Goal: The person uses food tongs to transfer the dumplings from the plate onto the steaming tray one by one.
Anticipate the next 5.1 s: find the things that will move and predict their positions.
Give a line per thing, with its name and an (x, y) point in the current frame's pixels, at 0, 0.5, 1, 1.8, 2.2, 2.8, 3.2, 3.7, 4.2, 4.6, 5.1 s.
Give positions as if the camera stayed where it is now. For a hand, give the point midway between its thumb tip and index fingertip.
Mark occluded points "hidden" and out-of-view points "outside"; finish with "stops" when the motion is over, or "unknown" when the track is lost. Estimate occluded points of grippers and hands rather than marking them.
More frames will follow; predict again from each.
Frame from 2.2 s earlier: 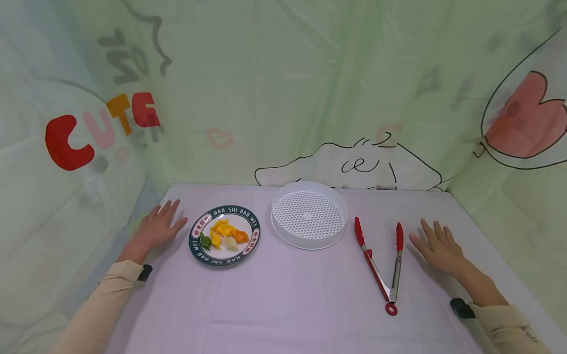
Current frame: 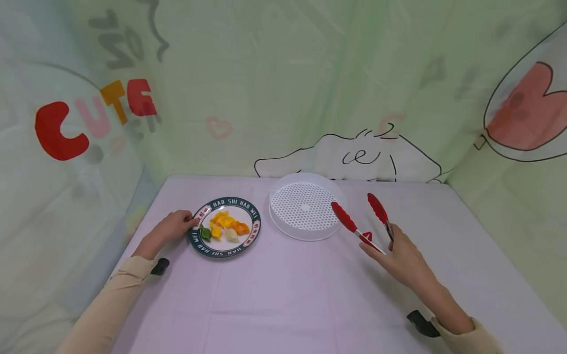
red-tipped metal tongs: (376, 236) (316, 234) (279, 236) (273, 236) (276, 235) (320, 212) (325, 218) (327, 217) (305, 223) (266, 240) (259, 243)
orange dumpling: (241, 228) (241, 228) (241, 228) (242, 227) (244, 223) (293, 196) (297, 205) stops
right hand: (386, 237) (329, 238) (292, 241) (286, 241) (291, 240) (335, 217) (340, 223) (344, 222) (319, 225) (281, 244) (274, 249)

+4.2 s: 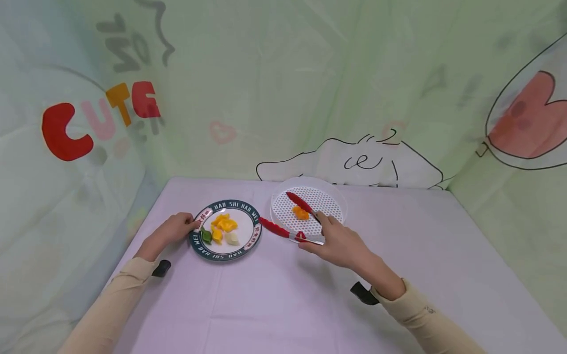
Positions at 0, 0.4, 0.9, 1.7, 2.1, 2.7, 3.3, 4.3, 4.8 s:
red-tipped metal tongs: (306, 227) (267, 244) (260, 247) (266, 243) (283, 234) (318, 218) (337, 216) (341, 216) (312, 219)
white dumpling: (232, 238) (232, 238) (230, 237) (236, 232) (257, 220) (296, 202) (319, 200) (327, 213) (327, 213)
right hand: (320, 229) (282, 247) (274, 252) (280, 249) (297, 239) (332, 223) (352, 221) (357, 222) (328, 221)

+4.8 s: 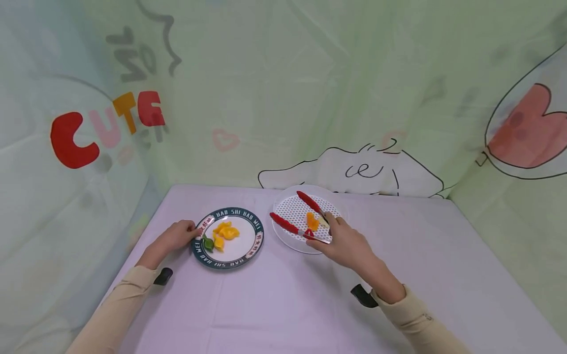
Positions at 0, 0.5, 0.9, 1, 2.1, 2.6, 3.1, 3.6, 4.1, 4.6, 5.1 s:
red-tipped metal tongs: (314, 226) (274, 243) (262, 244) (261, 244) (264, 244) (282, 235) (309, 226) (316, 230) (317, 231) (314, 226) (283, 232)
yellow dumpling: (230, 233) (230, 233) (230, 233) (230, 233) (234, 231) (251, 217) (282, 207) (292, 215) stops
right hand: (330, 228) (289, 245) (277, 248) (276, 249) (278, 249) (297, 240) (324, 231) (332, 237) (333, 237) (329, 230) (299, 234)

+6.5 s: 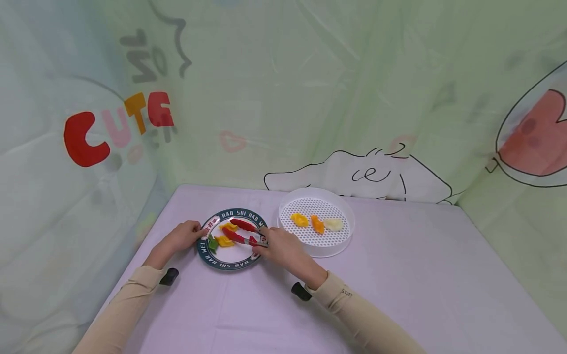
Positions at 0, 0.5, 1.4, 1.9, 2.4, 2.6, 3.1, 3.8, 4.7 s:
red-tipped metal tongs: (253, 237) (254, 238) (269, 234) (291, 227) (319, 218) (327, 216) (334, 219) (334, 217) (300, 225)
yellow dumpling: (230, 227) (232, 226) (242, 218) (265, 211) (296, 200) (305, 200) (314, 203) stops
right hand: (270, 243) (269, 242) (283, 238) (306, 232) (335, 222) (342, 222) (349, 223) (350, 221) (317, 227)

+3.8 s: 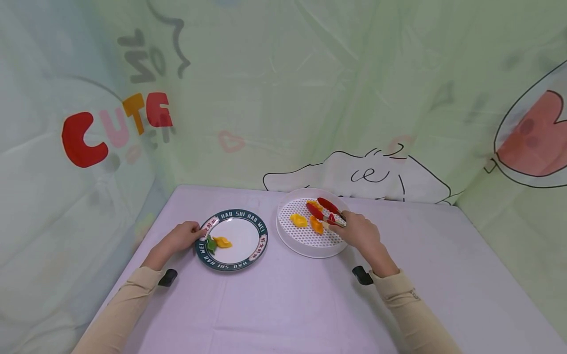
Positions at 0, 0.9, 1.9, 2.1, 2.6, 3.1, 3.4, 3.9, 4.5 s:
red-tipped metal tongs: (333, 217) (298, 226) (253, 250) (252, 250) (254, 249) (261, 245) (275, 236) (300, 222) (320, 215)
yellow dumpling: (223, 242) (223, 242) (223, 242) (222, 239) (223, 238) (230, 231) (243, 221) (272, 205) (296, 198)
right hand: (349, 222) (315, 228) (268, 253) (268, 253) (269, 252) (277, 248) (289, 241) (316, 227) (337, 220)

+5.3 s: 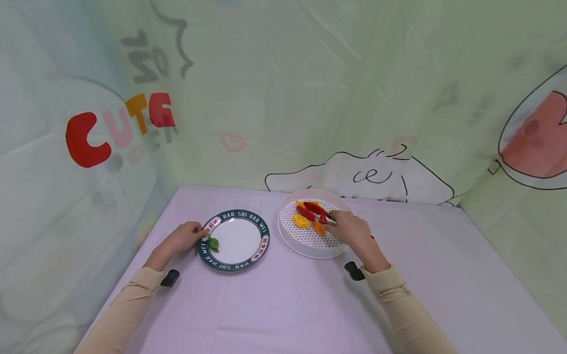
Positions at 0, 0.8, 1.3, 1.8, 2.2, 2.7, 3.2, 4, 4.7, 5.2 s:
red-tipped metal tongs: (322, 217) (324, 219) (283, 239) (251, 255) (246, 255) (245, 255) (250, 255) (293, 232) (346, 219) (349, 220)
green dumpling: (213, 244) (213, 244) (213, 244) (213, 244) (213, 244) (215, 240) (219, 239) (261, 210) (323, 199) (329, 205)
right hand: (339, 222) (339, 221) (298, 242) (266, 257) (262, 258) (261, 259) (265, 259) (308, 237) (361, 226) (367, 228)

